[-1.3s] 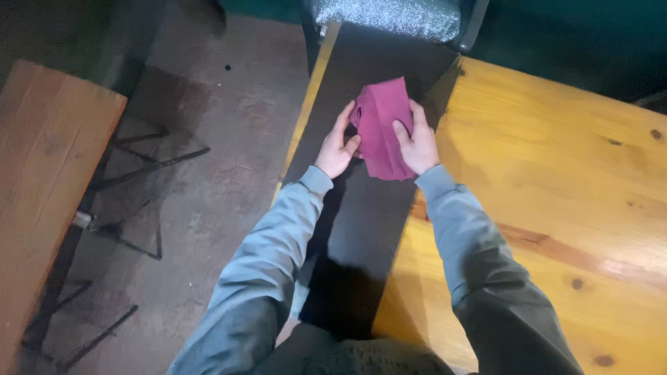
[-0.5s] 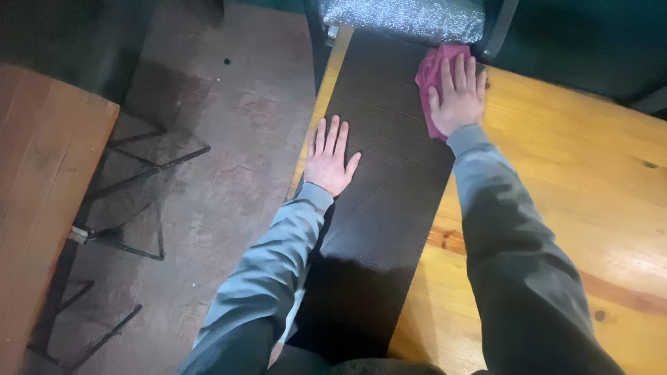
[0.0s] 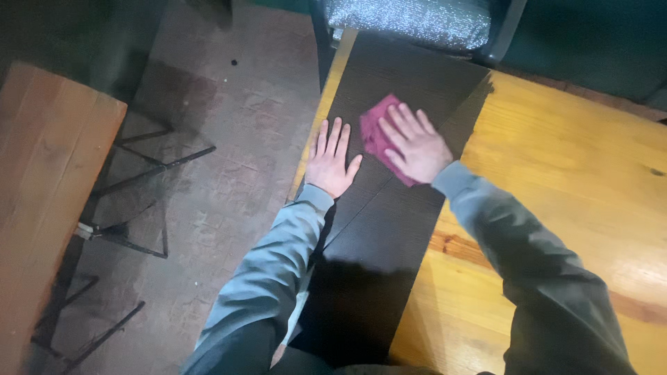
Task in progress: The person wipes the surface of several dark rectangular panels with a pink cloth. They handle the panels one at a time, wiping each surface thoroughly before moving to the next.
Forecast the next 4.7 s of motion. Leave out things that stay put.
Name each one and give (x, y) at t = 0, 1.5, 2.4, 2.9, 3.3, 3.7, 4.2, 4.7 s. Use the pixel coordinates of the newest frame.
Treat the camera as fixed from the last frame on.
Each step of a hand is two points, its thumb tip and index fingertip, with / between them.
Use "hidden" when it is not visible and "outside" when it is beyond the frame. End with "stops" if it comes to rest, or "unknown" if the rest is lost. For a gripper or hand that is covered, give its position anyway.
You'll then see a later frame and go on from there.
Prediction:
pink cloth: (386, 133) (355, 126) (364, 166) (355, 150) (327, 215) (312, 205) (311, 228) (264, 297)
left hand: (362, 156)/(347, 124) (343, 153)/(339, 135) (334, 170)/(329, 151) (316, 231)/(298, 210) (311, 253)/(285, 235) (306, 281)/(275, 266) (291, 307)/(258, 300) (284, 308)/(256, 301)
right hand: (383, 154)/(379, 119) (366, 153)/(349, 124) (376, 189)/(358, 163) (360, 172)/(350, 145) (342, 233)/(322, 213) (324, 227)/(307, 201) (335, 231)/(307, 225) (286, 294)/(257, 301)

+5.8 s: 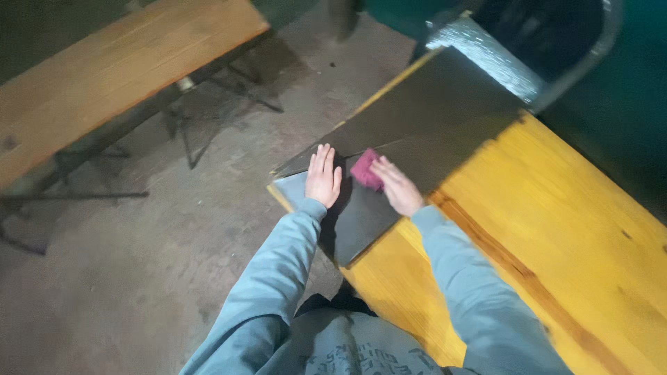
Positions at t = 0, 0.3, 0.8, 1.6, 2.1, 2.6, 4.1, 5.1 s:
pink cloth: (368, 170) (457, 149) (469, 133) (471, 120) (487, 118) (442, 149) (384, 160) (310, 219)
left hand: (340, 168)/(333, 148) (402, 172)/(400, 149) (433, 148)/(435, 129) (428, 148)/(434, 128) (427, 147)/(433, 128) (420, 153)/(431, 132) (334, 203)/(315, 178) (301, 236)/(292, 212)
right hand: (384, 184)/(370, 166) (464, 170)/(460, 145) (447, 147)/(462, 134) (455, 143)/(463, 120) (473, 130)/(483, 110) (422, 168)/(432, 147) (381, 180)/(375, 156) (317, 239)/(300, 219)

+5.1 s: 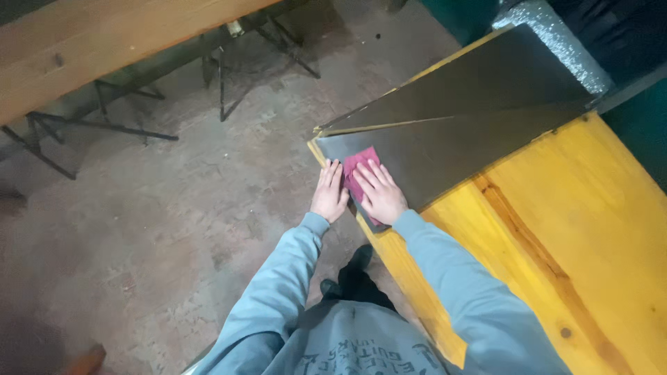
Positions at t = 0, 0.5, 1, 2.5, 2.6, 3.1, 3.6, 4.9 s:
pink cloth: (362, 173) (373, 155) (346, 190) (437, 128) (448, 122) (508, 110) (549, 185) outside
left hand: (347, 189)/(342, 164) (325, 198)/(319, 174) (318, 196)/(310, 174) (388, 136)/(388, 112) (408, 129)/(408, 104) (515, 112)/(506, 87) (559, 171)/(578, 144) outside
right hand: (364, 194)/(352, 171) (378, 174)/(364, 152) (357, 208)/(335, 190) (450, 138)/(441, 120) (459, 133)/(453, 112) (493, 130)/(513, 101) (565, 183)/(578, 176) outside

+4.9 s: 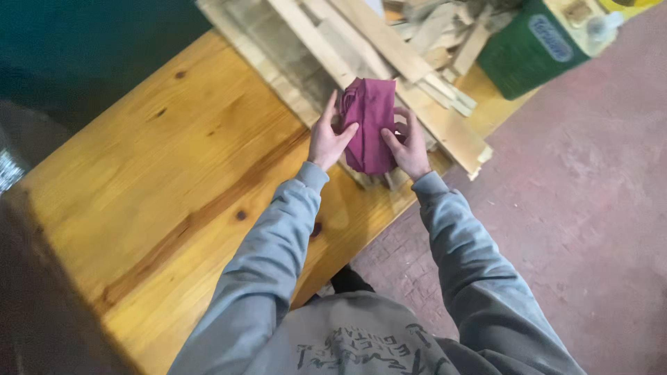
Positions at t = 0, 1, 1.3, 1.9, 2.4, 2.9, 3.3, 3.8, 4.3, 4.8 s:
pink cloth: (370, 125) (398, 111) stops
dark triangular wood panel: (21, 266) (21, 266) (21, 266) (21, 266) (21, 266) (21, 266) (21, 266) (21, 285) (14, 283) outside
left hand: (358, 126)/(335, 89) (262, 135)/(273, 147) (162, 205)/(180, 211) (60, 304)/(84, 301) outside outside outside (27, 372)/outside outside outside
right hand: (382, 127)/(392, 106) (312, 116)/(310, 134) (212, 172)/(215, 189) (109, 256)/(118, 271) (42, 307)/(57, 319) outside (5, 324)/(21, 324) (14, 319)/(32, 309) outside/(29, 301) outside/(1, 304)

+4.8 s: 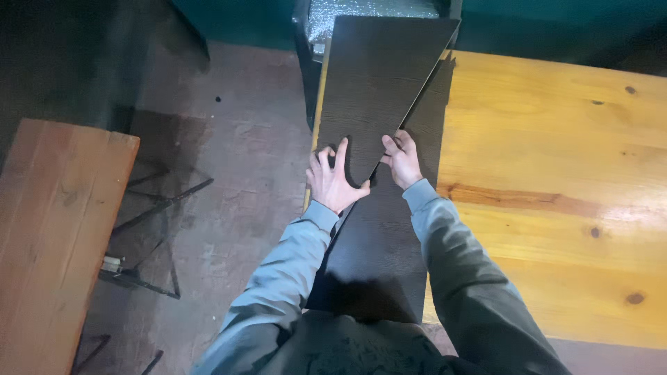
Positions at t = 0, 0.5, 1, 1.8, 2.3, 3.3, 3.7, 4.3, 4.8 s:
dark triangular wood panel: (367, 99) (395, 88) (522, 104) (656, 156) (629, 162) (614, 162) stops
left hand: (367, 186)/(345, 139) (400, 183)/(356, 124) (534, 197)/(492, 132) (648, 208)/(631, 176) (618, 213)/(609, 182) (605, 214)/(589, 177) (610, 213)/(592, 177) (609, 211)/(591, 176) (539, 207)/(533, 183)
right hand: (382, 134)/(384, 130) (416, 140)/(414, 132) (535, 157)/(534, 152) (663, 187)/(664, 181) (648, 187)/(647, 181) (630, 185)/(632, 185) (635, 184)/(643, 186) (628, 184)/(635, 187) (578, 201)/(587, 195)

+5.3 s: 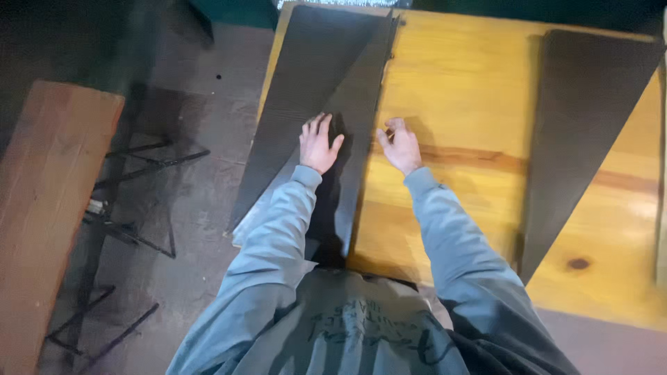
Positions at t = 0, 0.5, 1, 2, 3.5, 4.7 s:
dark triangular wood panel: (333, 187) (325, 178) (325, 179) (415, 190) (629, 249) (621, 238)
left hand: (342, 137)/(330, 116) (327, 134)/(315, 118) (322, 131)/(317, 116) (403, 129)/(411, 106) (596, 191)/(606, 170) (605, 206)/(605, 174)
right hand: (379, 131)/(386, 124) (354, 136)/(370, 139) (364, 121)/(366, 128) (472, 123)/(484, 123) outside (657, 177)/(644, 186)

